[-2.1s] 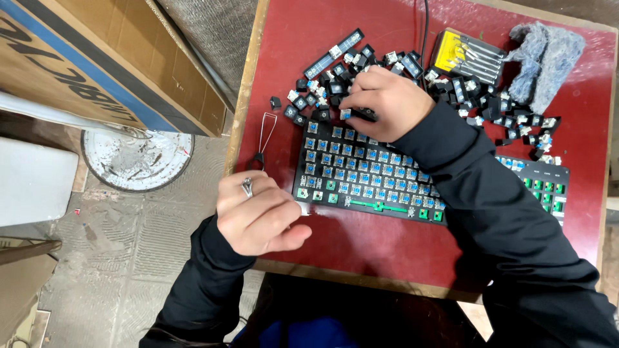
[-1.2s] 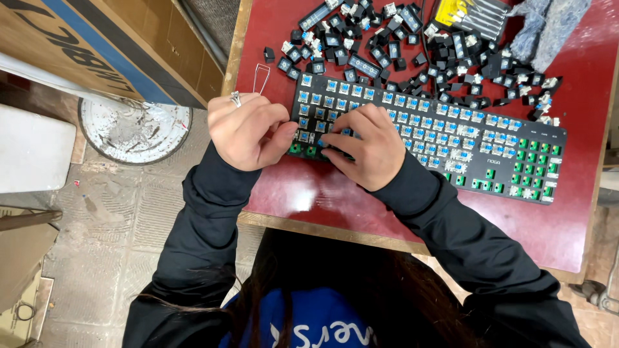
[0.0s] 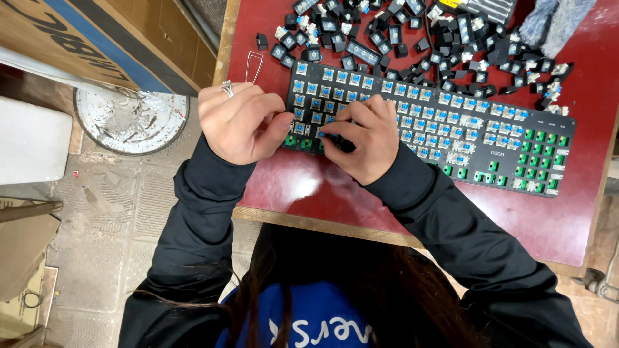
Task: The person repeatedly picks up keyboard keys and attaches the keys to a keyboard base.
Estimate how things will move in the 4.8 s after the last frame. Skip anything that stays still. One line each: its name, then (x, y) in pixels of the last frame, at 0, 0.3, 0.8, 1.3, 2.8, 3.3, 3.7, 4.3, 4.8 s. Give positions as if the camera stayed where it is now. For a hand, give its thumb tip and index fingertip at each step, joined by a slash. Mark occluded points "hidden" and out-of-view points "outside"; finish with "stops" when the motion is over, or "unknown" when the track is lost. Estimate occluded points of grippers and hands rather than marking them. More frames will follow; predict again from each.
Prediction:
blue keyboard switch: (320, 132) (320, 132) (320, 132) (319, 132) (319, 132) (348, 131) (326, 133) stops
right hand: (324, 130)/(325, 131) (322, 131)/(324, 132) (322, 131)/(324, 132) (320, 132)/(324, 131) (316, 134)/(324, 132) (345, 136)/(347, 128) (324, 139)/(322, 128) (310, 145)/(323, 129) (321, 134)/(325, 131)

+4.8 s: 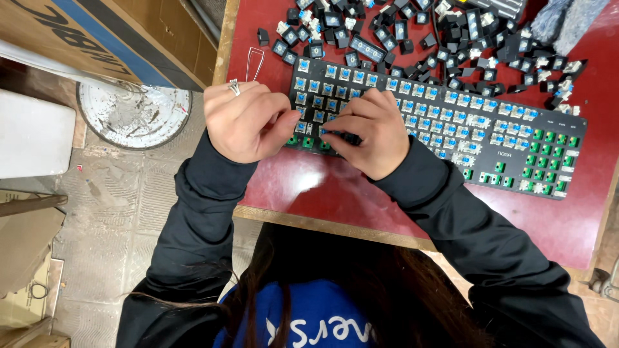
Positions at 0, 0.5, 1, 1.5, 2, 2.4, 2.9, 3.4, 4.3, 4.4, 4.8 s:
left hand: (297, 114)/(284, 114) (298, 116)/(284, 115) (298, 115)/(284, 113) (300, 111)/(283, 112) (300, 113)/(283, 113) (302, 114)/(284, 113) (299, 112)/(281, 112) (304, 112)/(285, 114) (320, 132)/(310, 137) (320, 130)/(313, 135) (322, 120)/(316, 123)
right hand: (323, 133)/(327, 130) (322, 129)/(326, 129) (323, 129)/(328, 129) (320, 131)/(326, 130) (321, 131)/(327, 129) (319, 127)/(324, 129) (320, 129)/(327, 130) (317, 123)/(329, 127) (346, 140)/(346, 141) (350, 140)/(349, 141) (417, 151)/(417, 150)

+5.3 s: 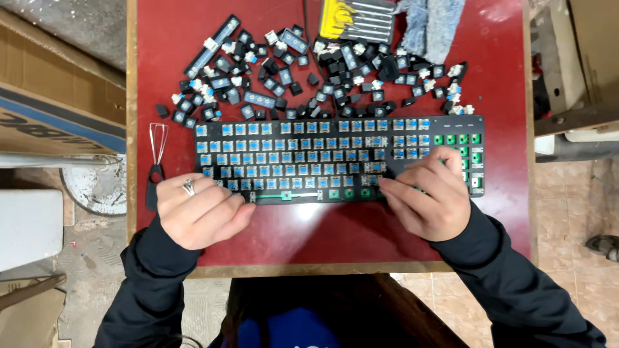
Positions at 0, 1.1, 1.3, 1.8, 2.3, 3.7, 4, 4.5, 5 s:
left hand: (252, 204)/(240, 203) (371, 84)/(366, 86) (367, 85)/(368, 88) (369, 81)/(366, 84) (351, 191)/(355, 188) (350, 194)/(343, 194) (351, 195)/(343, 194) (351, 196)/(342, 195) (346, 138)/(342, 139)
right hand: (385, 186)/(382, 185) (394, 214)/(383, 214) (397, 212)/(385, 213) (405, 188)/(400, 188) (407, 184)/(405, 187) (404, 185)/(401, 192) (404, 188)/(401, 194) (395, 199)/(393, 202) (394, 207)/(389, 208)

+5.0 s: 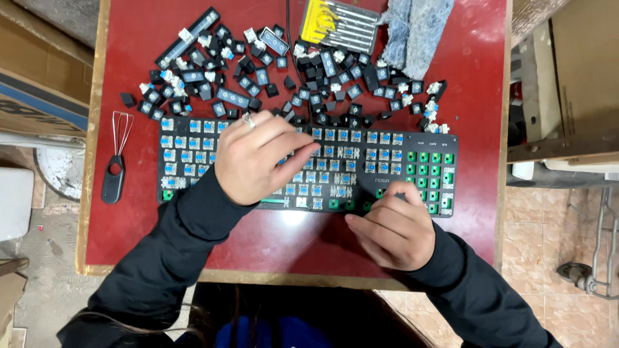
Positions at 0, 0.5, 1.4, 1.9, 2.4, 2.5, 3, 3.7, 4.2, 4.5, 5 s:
blue keyboard switch: hidden hidden hidden hidden (364, 101) (369, 109) (355, 122) (313, 80) (328, 144) (327, 165) (306, 193)
black keycap: hidden hidden hidden hidden (371, 108) (375, 115) (365, 123) (376, 117) (361, 122) stops
left hand: (313, 146)/(309, 147) (318, 164)/(303, 164) (329, 89)/(329, 96) (333, 86)/(331, 77) (368, 109)/(384, 90) (369, 116)/(385, 97) (362, 123)/(366, 115) (310, 82)/(318, 70) (328, 148)/(339, 93) (322, 168)/(345, 105) (302, 184)/(333, 136)
right hand: (355, 222)/(351, 222) (350, 222)/(347, 220) (353, 227)/(347, 223) (364, 211)/(355, 210) (375, 115)/(363, 96) (373, 118)/(357, 102) (365, 126)/(355, 124) (372, 123)/(385, 111) (325, 173)/(338, 155) (324, 169)/(326, 154) (307, 199)/(302, 187)

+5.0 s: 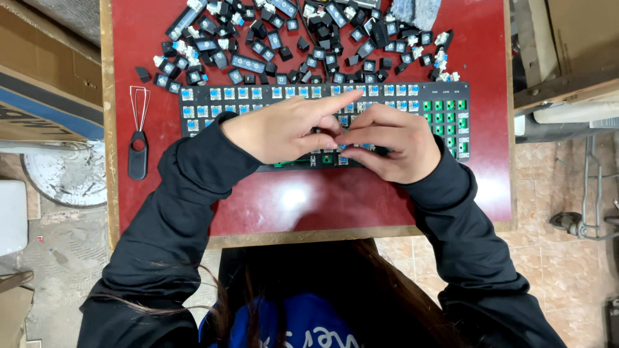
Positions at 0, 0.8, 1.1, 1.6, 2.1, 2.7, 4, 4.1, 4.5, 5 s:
blue keyboard switch: (342, 146) (326, 158) stops
blue keyboard switch: hidden hidden hidden hidden hidden (401, 60) (422, 43) (418, 49) (415, 53) (419, 56)
left hand: (334, 141)/(360, 89) (223, 48)/(229, 22) (218, 44)/(230, 37) (222, 44)/(234, 42) (221, 44)/(234, 52) (209, 39)/(203, 3) (337, 198)/(321, 188) (337, 197)/(321, 187) (337, 195)/(322, 186) (332, 186)/(317, 176)
right hand: (344, 152)/(339, 140) (327, 164)/(326, 157) (328, 162)/(328, 151) (326, 161)/(329, 153) (325, 157)/(328, 155) (331, 161)/(336, 148) (433, 55)/(427, 50) (427, 60)/(420, 51) (419, 63)/(416, 50) (419, 62)/(421, 48)

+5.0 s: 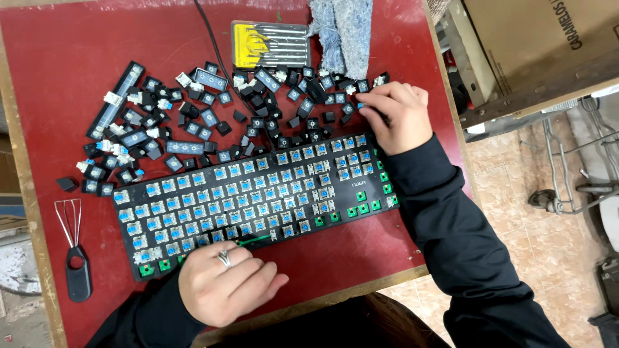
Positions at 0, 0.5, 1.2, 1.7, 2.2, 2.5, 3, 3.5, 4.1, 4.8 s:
blue keyboard switch: (359, 104) (331, 149) (226, 252) stops
left hand: (290, 274)/(272, 267) (68, 190)/(116, 182) (31, 175)/(66, 166) (44, 171)/(73, 175) (24, 174)/(56, 178) outside/(61, 175) outside/(48, 137) (5, 166)/(28, 119) outside/(51, 163) (6, 165)/(44, 123)
right hand: (361, 109)/(359, 97) (333, 148)/(332, 141) (232, 253)/(232, 250) (232, 254)/(233, 248) (230, 254)/(232, 242) (230, 255)/(235, 241) (236, 255)/(233, 242) (233, 256)/(233, 244) (230, 246)/(235, 244) (268, 227)/(269, 218)

